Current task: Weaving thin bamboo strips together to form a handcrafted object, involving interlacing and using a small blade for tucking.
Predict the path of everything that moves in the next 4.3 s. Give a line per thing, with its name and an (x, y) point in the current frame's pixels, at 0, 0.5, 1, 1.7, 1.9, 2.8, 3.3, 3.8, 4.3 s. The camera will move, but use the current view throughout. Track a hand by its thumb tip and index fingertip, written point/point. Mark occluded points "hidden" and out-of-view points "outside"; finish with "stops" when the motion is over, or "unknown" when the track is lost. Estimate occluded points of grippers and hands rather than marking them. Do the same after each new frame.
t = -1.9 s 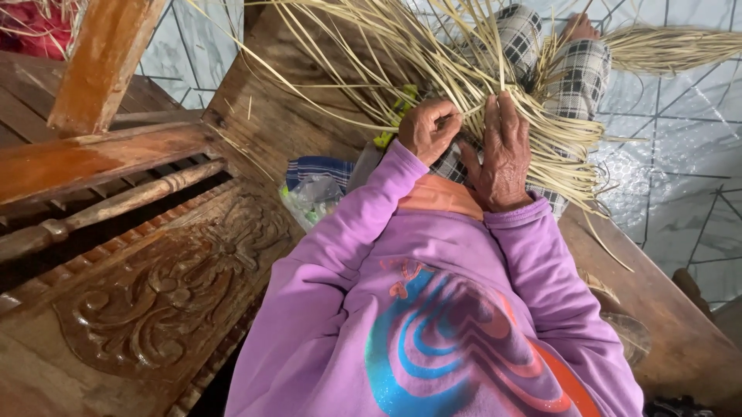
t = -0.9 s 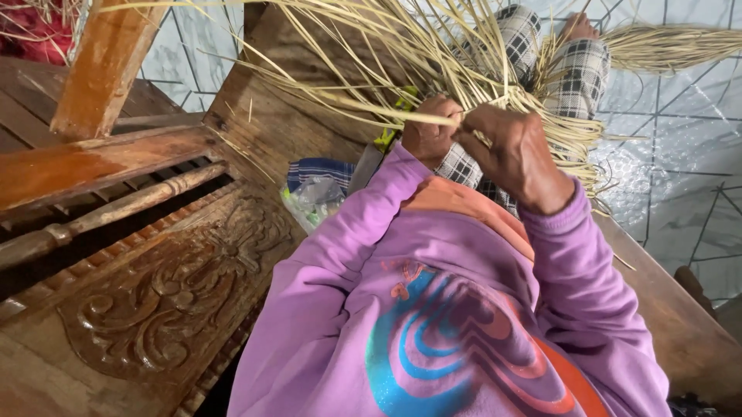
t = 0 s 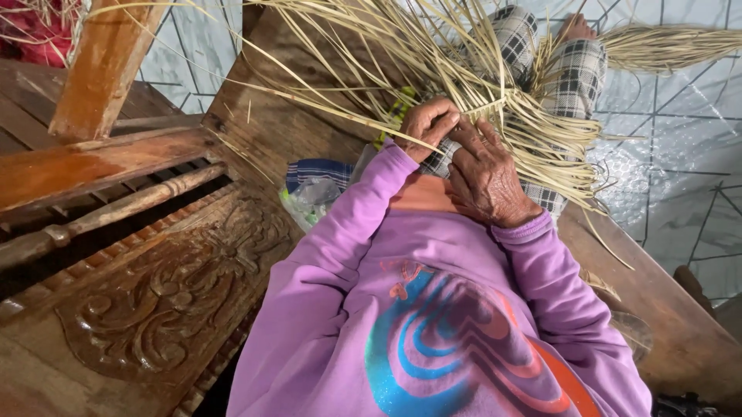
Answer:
woven bamboo strip piece: (485, 110) (479, 107) (479, 108) (482, 101) (482, 107) (473, 108) (464, 102) stops
left hand: (455, 113)/(461, 118) (454, 108)/(454, 117) (454, 111)/(452, 119) (458, 110)/(457, 112) (458, 112)/(457, 112) (453, 112)/(450, 115) (453, 108)/(447, 110) (454, 113)/(448, 115) (456, 109)/(451, 115)
right hand: (444, 164)/(456, 166) (466, 149)/(465, 160) (572, 114)/(554, 121) (472, 135)/(468, 127) (470, 135)/(467, 126) (467, 115)/(471, 81) (460, 118)/(451, 82) stops

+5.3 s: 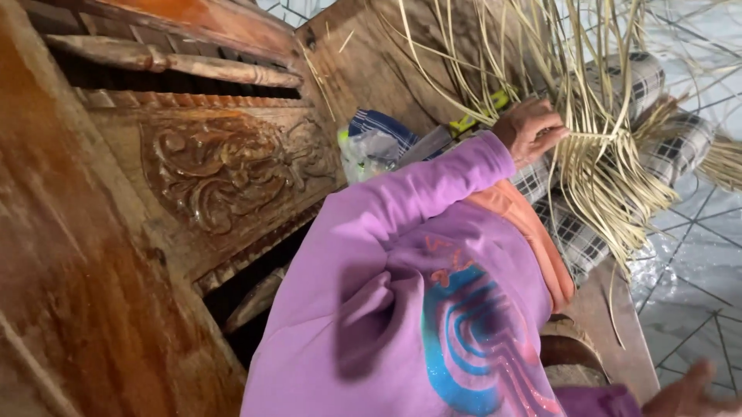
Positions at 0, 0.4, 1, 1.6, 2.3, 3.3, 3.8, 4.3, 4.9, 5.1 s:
woven bamboo strip piece: (589, 137) (591, 142) (591, 142) (591, 142) (591, 142) (591, 142) (591, 142) (591, 142) (600, 146) (604, 140)
knife with yellow-green handle: (446, 133) (446, 133) (446, 133) (481, 119) (426, 138) (506, 194) (549, 196) (713, 325) (574, 280) (567, 255)
left hand: (565, 126)/(554, 131) (523, 80)/(522, 89) (438, 125)/(423, 104) (452, 135)/(459, 119) (408, 126)/(403, 116) (513, 236)/(515, 229) (541, 251)/(545, 254) (584, 104)/(567, 115) (579, 141)/(563, 145) (580, 137)/(564, 143)
right hand: (701, 335)/(733, 338) (670, 301)/(716, 288) (628, 326)/(653, 306) (626, 327)/(654, 305) (637, 334)/(667, 307) (619, 301)/(583, 258) (566, 247)/(552, 233) (677, 323)/(707, 312) (545, 288)/(564, 286) (541, 270)/(556, 270)

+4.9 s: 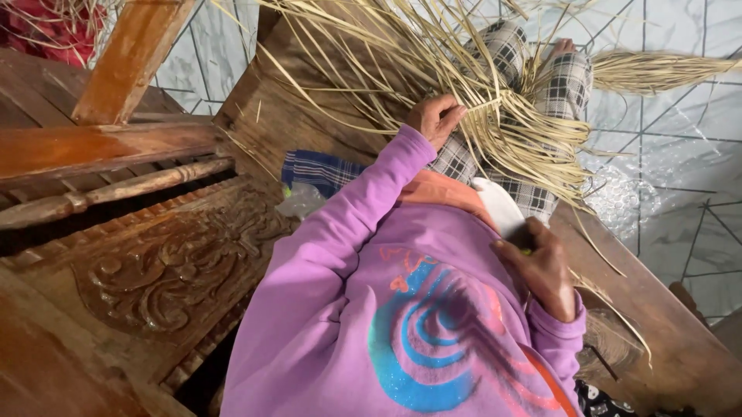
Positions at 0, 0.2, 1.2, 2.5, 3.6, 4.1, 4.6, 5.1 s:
woven bamboo strip piece: (483, 105) (483, 99) (487, 99) (486, 99) (472, 110) (496, 115) (473, 116) (473, 116)
knife with yellow-green handle: (514, 229) (502, 210) (509, 214) (527, 174) (505, 146) (637, 205) (597, 217) (553, 230)
single loose bamboo strip: (603, 299) (597, 293) hidden (556, 179) (527, 144) (635, 204) (601, 215) (565, 225)
left hand: (465, 109)/(456, 116) (463, 105)/(456, 114) (462, 99)/(461, 115) (460, 102)/(456, 117) (492, 155)/(494, 151) (473, 133)/(470, 139) (435, 109)/(446, 90) (545, 218)/(549, 223)
right hand: (490, 248)/(508, 239) (484, 233)/(499, 226) (494, 230)/(509, 230) (499, 180)/(521, 178) (493, 155)/(502, 162) (612, 210)/(621, 210) (650, 231)/(646, 250) (552, 226)/(556, 230)

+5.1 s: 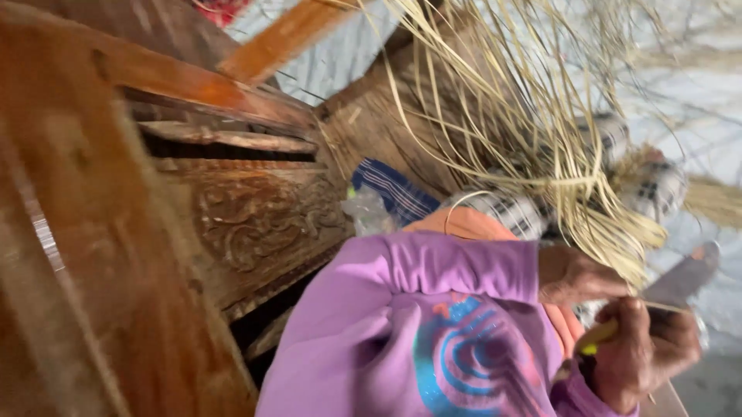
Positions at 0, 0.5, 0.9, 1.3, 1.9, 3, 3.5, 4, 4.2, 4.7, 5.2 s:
woven bamboo strip piece: (570, 182) (570, 182) (570, 182) (570, 182) (566, 171) (562, 170) (569, 164) (573, 169) (566, 170) (552, 168) (562, 178)
knife with yellow-green handle: (652, 301) outside (676, 386) (603, 338) (606, 309) stops
single loose bamboo strip: (649, 305) (480, 175) (574, 411) (555, 302) (571, 318) (571, 318) (663, 334) hidden hidden hidden hidden
left hand: (622, 293)/(627, 298) (553, 188)/(562, 193) (572, 363)/(596, 354) (530, 160)/(531, 151) (531, 164)/(536, 168) (540, 165)/(530, 171) (544, 161)/(535, 168) (547, 168)/(540, 170) (545, 169)/(540, 170) (537, 175)/(530, 177) (539, 179)/(539, 180)
right hand: (631, 302)/(635, 306) outside (724, 379)/(732, 380) (591, 346)/(596, 348) (602, 342)/(613, 328) (519, 203)/(523, 207) (666, 355)/(671, 358) (732, 289)/(730, 277) (564, 205)/(587, 169) (532, 192)/(558, 155) (543, 191)/(546, 190)

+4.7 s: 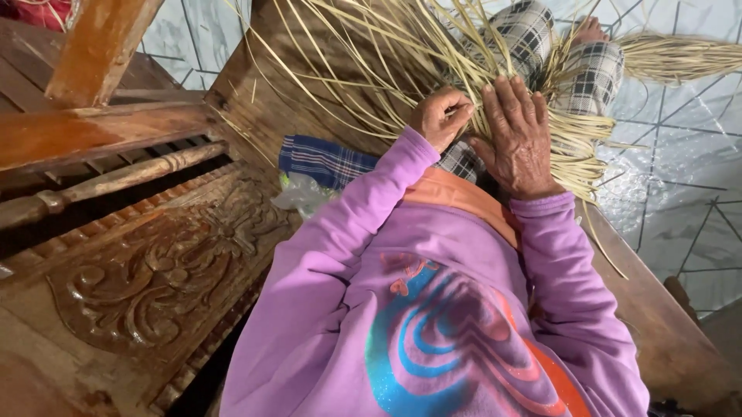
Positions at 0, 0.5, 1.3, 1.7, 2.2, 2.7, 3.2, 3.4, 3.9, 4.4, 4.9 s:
woven bamboo strip piece: (485, 102) (499, 110) (494, 117) (487, 108) (489, 103) (487, 102) (483, 103) (484, 104) (495, 112) stops
right hand: (469, 137)/(487, 85) (482, 132)/(484, 129) (489, 128)/(505, 88) (481, 126)/(487, 106) (485, 116)/(494, 100) (478, 116)/(490, 114) (475, 112)/(485, 112) (479, 112)/(486, 99) (481, 144)/(482, 139) (487, 147)/(496, 139) (495, 146)/(486, 141)

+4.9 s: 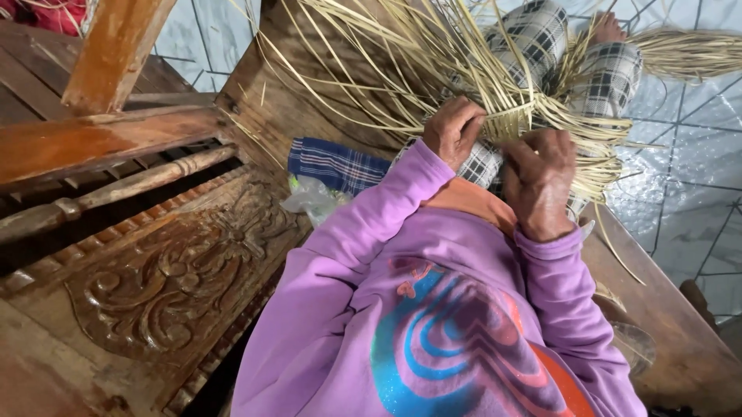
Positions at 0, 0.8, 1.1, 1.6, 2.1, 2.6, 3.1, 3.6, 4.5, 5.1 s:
woven bamboo strip piece: (508, 116) (513, 115) (512, 114) (509, 111) (510, 112) (510, 114) (506, 112) (509, 117) (508, 108) (488, 85)
right hand: (507, 151)/(498, 146) (493, 133)/(507, 137) (494, 132)/(500, 138) (497, 130)/(502, 135) (490, 133)/(501, 137) (494, 138)/(501, 142) (494, 135)/(493, 139) (491, 141)/(499, 140) (494, 134)/(492, 131) (463, 120)/(457, 109)

